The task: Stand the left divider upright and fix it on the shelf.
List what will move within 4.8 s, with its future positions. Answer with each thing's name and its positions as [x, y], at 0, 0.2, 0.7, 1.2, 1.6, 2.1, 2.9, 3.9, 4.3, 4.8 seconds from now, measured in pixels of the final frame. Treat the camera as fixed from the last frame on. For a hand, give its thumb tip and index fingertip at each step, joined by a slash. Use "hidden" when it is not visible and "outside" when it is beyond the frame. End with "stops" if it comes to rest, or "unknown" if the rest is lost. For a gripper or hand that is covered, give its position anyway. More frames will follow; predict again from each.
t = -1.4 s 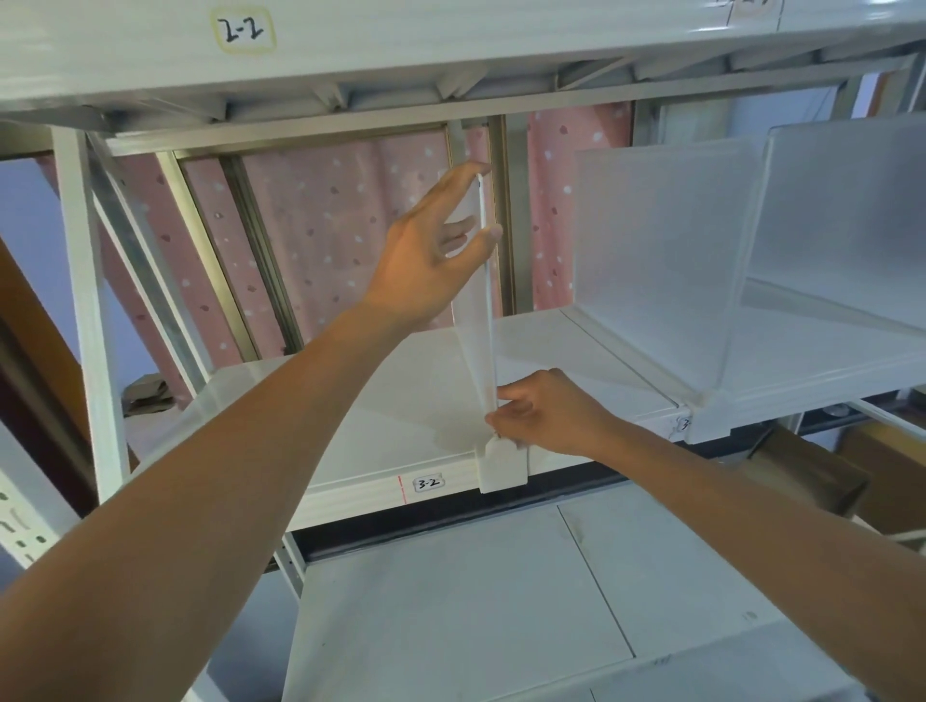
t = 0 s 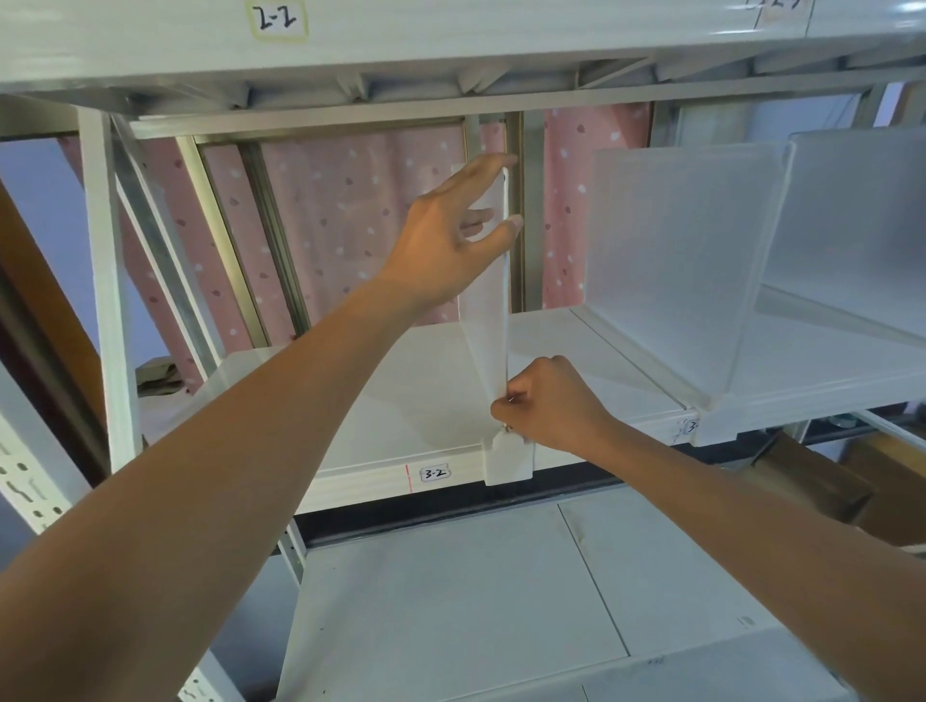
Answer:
translucent plastic divider with white base: [488, 290] [487, 289] [488, 290] [484, 291] [483, 287] [482, 291] [444, 295] [394, 305] stops
left hand: [518, 221]/[514, 162] [516, 220]/[510, 159] [516, 218]/[510, 159] [514, 225]/[494, 155] [496, 401]/[461, 357] [498, 462]/[489, 429] [458, 456]/[457, 448] [396, 487]/[399, 436] [394, 489]/[396, 438] [391, 499]/[396, 442]
right hand: [505, 400]/[522, 425] [504, 398]/[521, 423] [512, 400]/[539, 422] [505, 405]/[525, 433] [515, 467]/[518, 409] [522, 453]/[516, 418] [496, 513]/[485, 452] [441, 514]/[433, 459] [437, 513]/[431, 455] [437, 502]/[428, 444]

